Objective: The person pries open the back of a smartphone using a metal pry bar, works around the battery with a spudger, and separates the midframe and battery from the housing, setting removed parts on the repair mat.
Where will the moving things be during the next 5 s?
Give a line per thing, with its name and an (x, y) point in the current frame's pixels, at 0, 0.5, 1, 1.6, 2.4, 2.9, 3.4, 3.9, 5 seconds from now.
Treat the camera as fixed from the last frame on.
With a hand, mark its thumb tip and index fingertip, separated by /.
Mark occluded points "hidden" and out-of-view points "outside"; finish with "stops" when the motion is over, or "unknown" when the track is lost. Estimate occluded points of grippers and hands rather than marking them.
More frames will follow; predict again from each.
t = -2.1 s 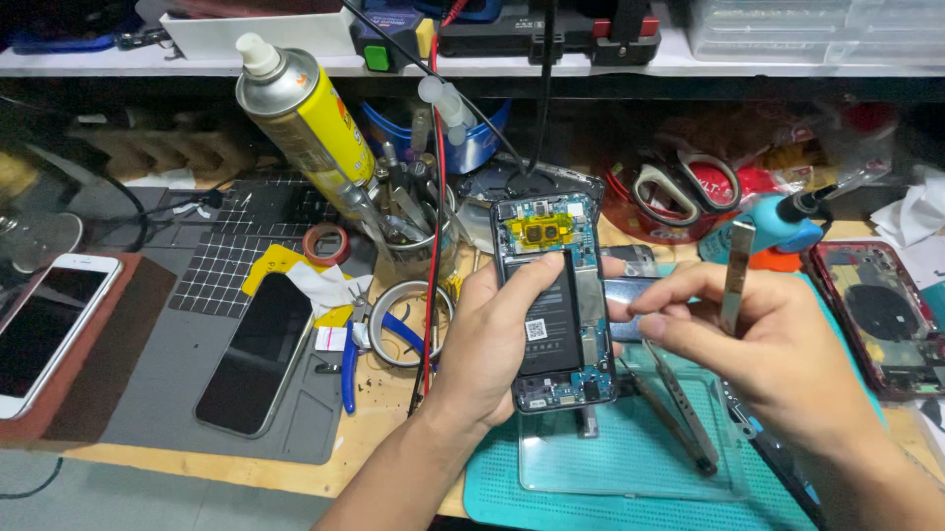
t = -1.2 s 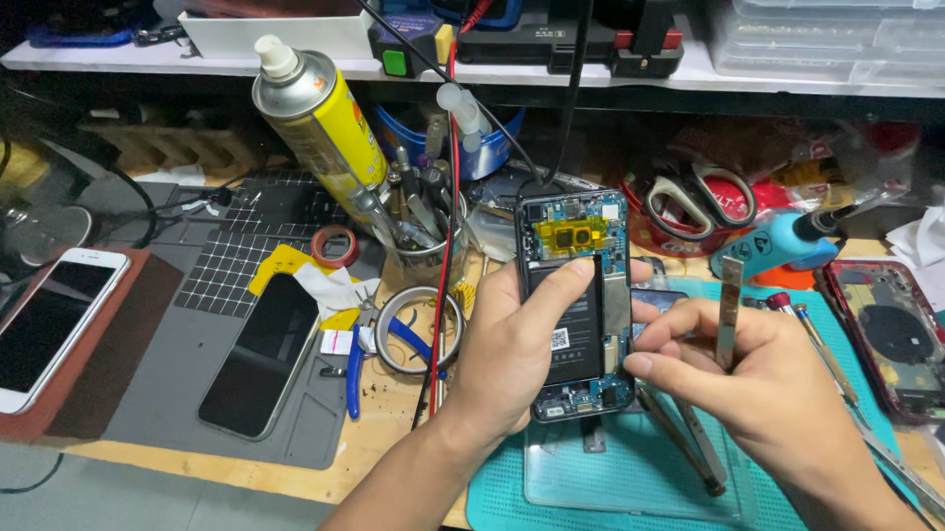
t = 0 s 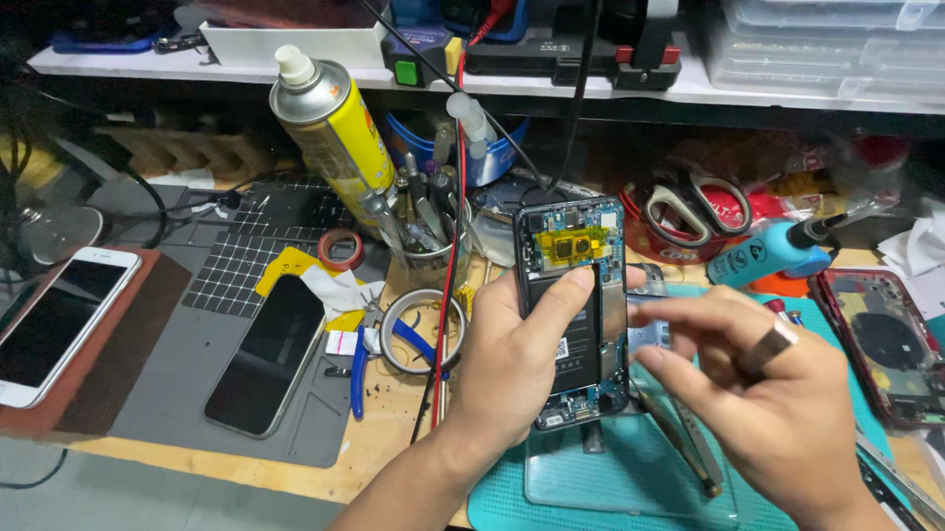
opened smartphone with exposed battery: (573, 313) (586, 303) (585, 309) (586, 315) (582, 327) (579, 327) (585, 326) (593, 327) (597, 328)
flat metal pry tool: (756, 355) (679, 299) (679, 298) (680, 296) (702, 286) (720, 280) (742, 283) (761, 278) (766, 282)
left hand: (581, 272)/(621, 265) (601, 298)/(610, 289) (597, 302)/(609, 286) (602, 302)/(612, 287) (596, 286)/(620, 281) (592, 285)/(623, 282) (583, 276)/(630, 276) (596, 275)/(646, 284) (605, 284)/(640, 279)
right hand: (649, 366)/(645, 320) (618, 322)/(629, 302) (618, 327)/(629, 312) (620, 328)/(636, 323) (615, 321)/(638, 311) (632, 309)/(637, 310) (657, 308)/(651, 299) (668, 310)/(666, 310) (675, 325)/(676, 319)

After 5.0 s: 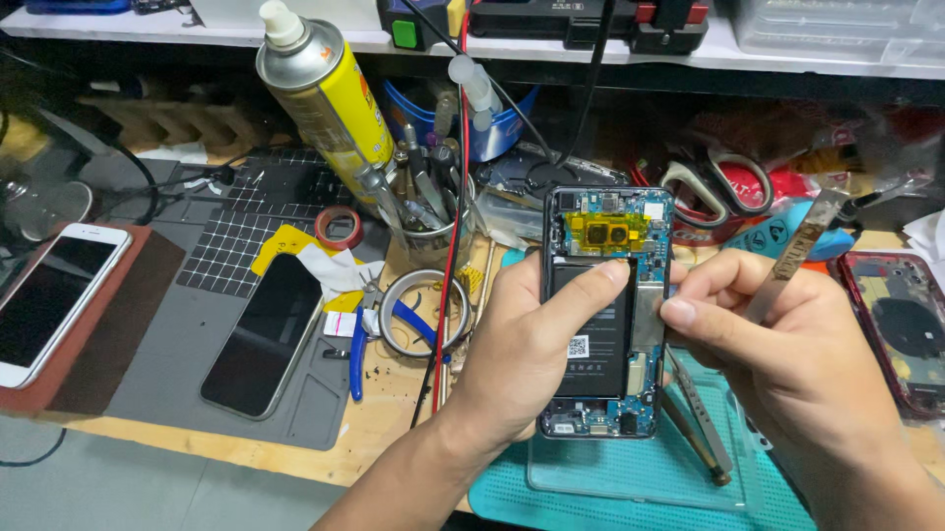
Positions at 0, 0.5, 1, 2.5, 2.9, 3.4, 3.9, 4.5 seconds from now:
opened smartphone with exposed battery: (604, 313) (548, 272) (558, 255) (624, 404) (623, 400) (621, 389) (622, 387) (613, 395)
flat metal pry tool: (786, 265) (756, 279) (731, 278) (834, 359) (823, 359) (831, 357) (820, 391) (809, 320)
left hand: (615, 267)/(652, 262) (522, 265)/(555, 215) (423, 279)/(549, 208) (568, 330)/(655, 431) (568, 321)/(655, 437) (580, 309)/(677, 362) (588, 302)/(666, 398) (578, 312)/(667, 409)
right hand: (686, 310)/(687, 303) (722, 286)/(663, 281) (668, 291)/(644, 280) (762, 342)/(731, 317) (747, 345)/(719, 319) (707, 327)/(701, 290) (699, 333)/(700, 299) (722, 315)/(701, 293)

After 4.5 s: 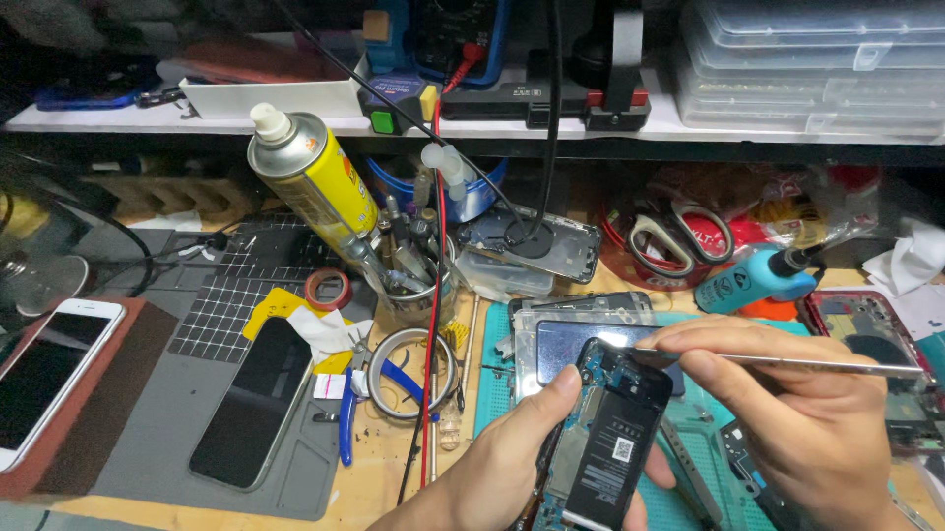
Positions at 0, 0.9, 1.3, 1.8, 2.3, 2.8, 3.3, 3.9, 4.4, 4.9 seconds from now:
opened smartphone with exposed battery: (601, 445) (589, 441) (587, 437) (584, 436) (583, 431) (573, 423) (572, 427) (569, 435) (572, 434) (552, 383)
flat metal pry tool: (780, 363) (796, 396) (803, 404) (808, 424) (771, 452) (770, 360) (774, 358) (779, 362) (794, 388) (714, 377)
left hand: (561, 363)/(654, 458) (552, 356)/(647, 403) (546, 348)/(640, 403) (542, 346)/(639, 403) (543, 350)/(631, 455) (538, 340)/(630, 431) (540, 343)/(631, 437) (536, 350)/(619, 454) (539, 340)/(632, 420) (505, 309)/(595, 338)
right hand: (699, 360)/(677, 339) (716, 367)/(698, 345) (721, 374)/(702, 357) (704, 388)/(698, 359) (672, 389)/(671, 356) (692, 352)/(671, 332) (702, 355)/(679, 342) (705, 360)/(687, 351) (709, 370)/(688, 352) (677, 366)/(634, 320)

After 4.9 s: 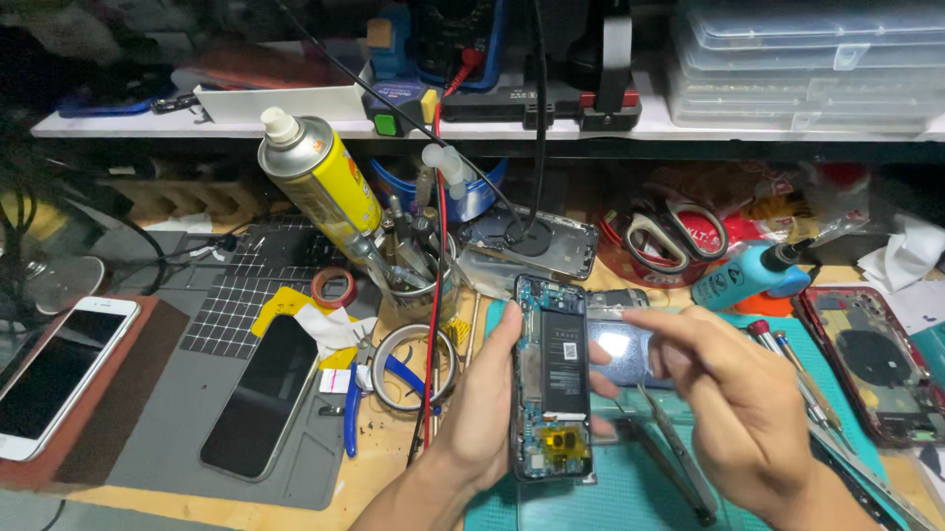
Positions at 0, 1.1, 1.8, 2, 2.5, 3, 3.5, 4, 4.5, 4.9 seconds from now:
opened smartphone with exposed battery: (552, 378) (561, 370) (560, 371) (560, 370) (558, 369) (556, 372) (550, 386) (515, 301) (497, 267) (536, 281)
flat metal pry tool: (709, 369) (610, 338) (607, 340) (602, 339) (599, 343) (610, 351) (682, 315) (651, 304) (704, 345) (773, 363)
left hand: (506, 306)/(594, 333) (542, 339)/(538, 265) (535, 343)/(547, 280) (537, 347)/(551, 287) (529, 343)/(541, 279) (514, 326)/(565, 314) (447, 276)/(586, 323) (585, 376)/(492, 243) (443, 254)/(530, 197) (430, 248)/(594, 259)
right hand: (673, 359)/(631, 315) (589, 417)/(577, 377) (558, 388)/(574, 380) (558, 393)/(575, 390) (552, 388)/(572, 378) (552, 398)/(565, 379) (642, 342)/(622, 336) (617, 317)/(617, 331) (698, 300)/(627, 337) (721, 383)/(718, 369)

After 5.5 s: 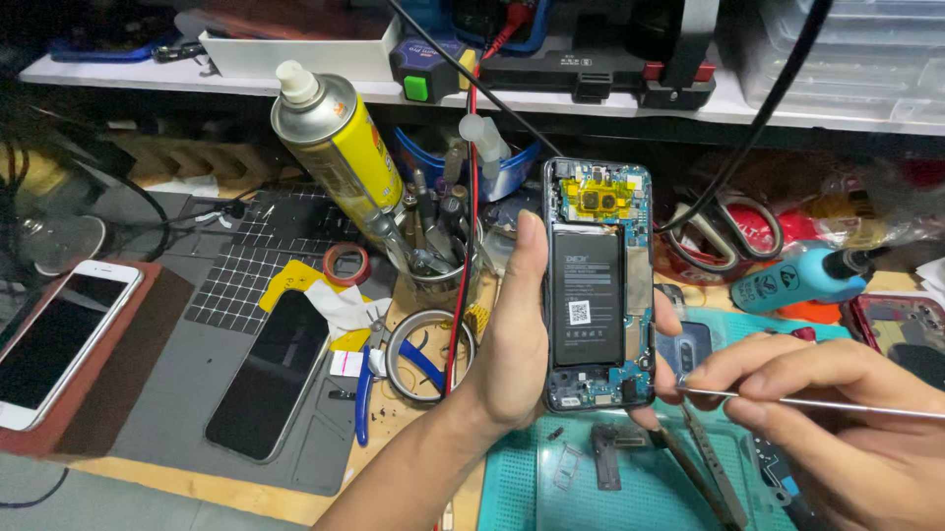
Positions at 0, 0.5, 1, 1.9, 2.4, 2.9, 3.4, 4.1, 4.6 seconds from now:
opened smartphone with exposed battery: (598, 285) (610, 287) (634, 298) (641, 304) (645, 300) (643, 297) (639, 294) (630, 291) (586, 268)
flat metal pry tool: (820, 404) (805, 431) (804, 460) (793, 438) (787, 423) (784, 417) (784, 410) (790, 425) (758, 496)
left hand: (513, 215)/(649, 263) (520, 219)/(663, 311) (541, 226)/(674, 334) (558, 234)/(681, 351) (559, 226)/(694, 331) (562, 220)/(687, 330) (557, 218)/(694, 313) (557, 218)/(679, 306) (507, 210)/(628, 259)
right hand: (749, 403)/(751, 388) (725, 432)/(715, 410) (702, 454)/(695, 423) (699, 444)/(680, 428) (701, 436)/(668, 426) (701, 431)/(672, 420) (700, 421)/(679, 407) (690, 432)/(675, 413) (639, 423)/(651, 398)

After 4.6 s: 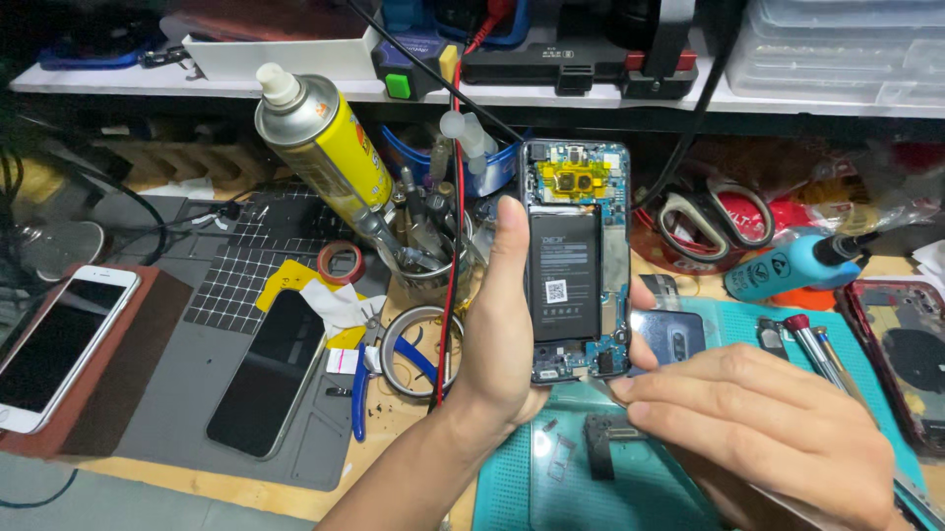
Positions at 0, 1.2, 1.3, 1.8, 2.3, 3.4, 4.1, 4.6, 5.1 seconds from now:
opened smartphone with exposed battery: (576, 261) (543, 249) (539, 249) (553, 259) (589, 272) (571, 265) (578, 271) (596, 278) (595, 278)
flat metal pry tool: (746, 484) (661, 451) (655, 457) (799, 396) (791, 406) (741, 469) (806, 415) (782, 403) (771, 407)
left hand: (496, 205)/(618, 251) (470, 224)/(587, 253) (462, 224)/(577, 244) (461, 214)/(602, 231) (479, 220)/(633, 289) (477, 211)/(621, 245) (484, 217)/(625, 262) (505, 229)/(642, 275) (504, 227)/(638, 285)
right hand: (630, 414)/(640, 389) (610, 406)/(610, 388) (614, 424)/(608, 391) (696, 377)/(708, 361) (689, 404)/(698, 391) (672, 450)/(667, 406) (704, 407)/(709, 388) (678, 407)/(672, 389) (666, 409)/(663, 389)

